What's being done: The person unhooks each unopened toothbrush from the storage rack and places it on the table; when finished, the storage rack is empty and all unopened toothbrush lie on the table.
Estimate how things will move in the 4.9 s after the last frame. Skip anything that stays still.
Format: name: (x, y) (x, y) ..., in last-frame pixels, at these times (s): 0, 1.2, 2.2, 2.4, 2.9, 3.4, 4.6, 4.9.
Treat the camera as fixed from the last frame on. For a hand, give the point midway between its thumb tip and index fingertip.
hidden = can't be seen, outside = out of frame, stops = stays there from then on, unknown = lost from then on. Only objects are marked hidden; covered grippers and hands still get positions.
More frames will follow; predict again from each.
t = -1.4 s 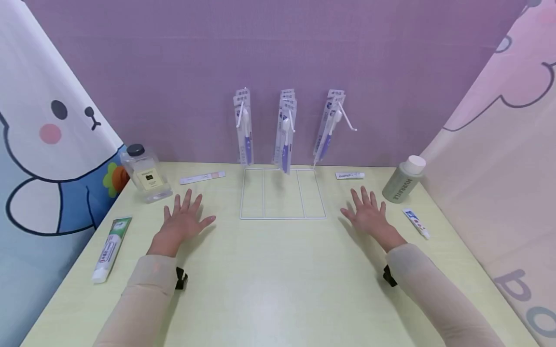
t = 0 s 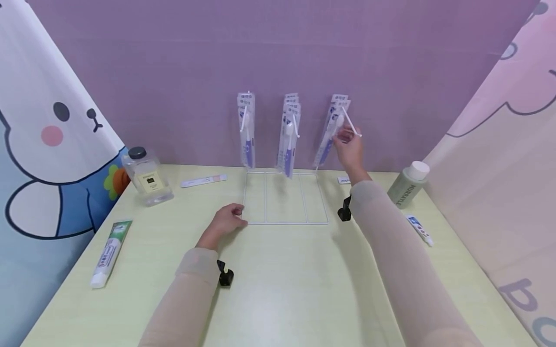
packaged purple toothbrush: (332, 135) (352, 180) (345, 217) (346, 216) (342, 213) stops
packaged purple toothbrush: (329, 124) (329, 124) (329, 124) (329, 124) (329, 124) (331, 127) (356, 167) (363, 199)
right hand: (336, 132) (357, 166) (345, 205) (347, 206) (342, 165) (337, 127) (361, 152) (364, 182)

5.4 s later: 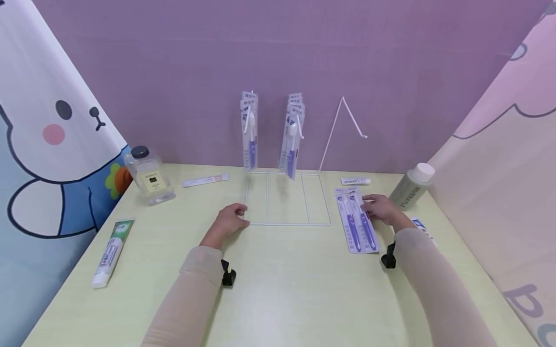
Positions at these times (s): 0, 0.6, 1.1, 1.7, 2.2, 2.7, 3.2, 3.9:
packaged purple toothbrush: (292, 146) (292, 146) (292, 146) (294, 144) (301, 145) (319, 189) (325, 252) (330, 272)
right hand: (361, 203) (358, 206) (349, 189) (295, 139) (301, 137) (322, 173) (325, 223) (329, 244)

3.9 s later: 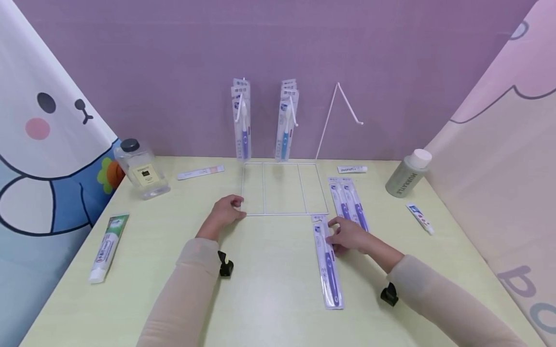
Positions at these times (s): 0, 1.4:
right hand: (326, 234) (292, 114)

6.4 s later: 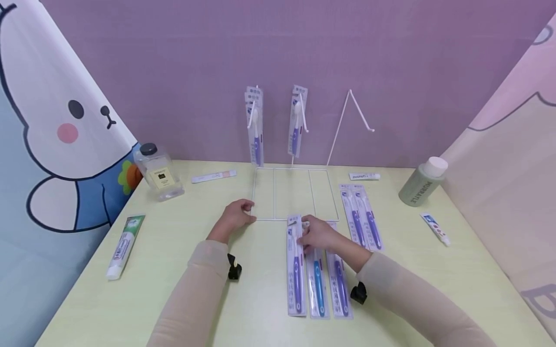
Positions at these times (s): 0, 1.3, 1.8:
right hand: (298, 230) (304, 130) (296, 117)

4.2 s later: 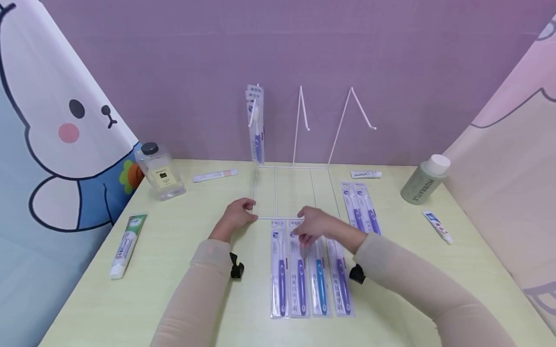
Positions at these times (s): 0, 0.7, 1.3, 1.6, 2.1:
right hand: (295, 225) (320, 196) (332, 209) stops

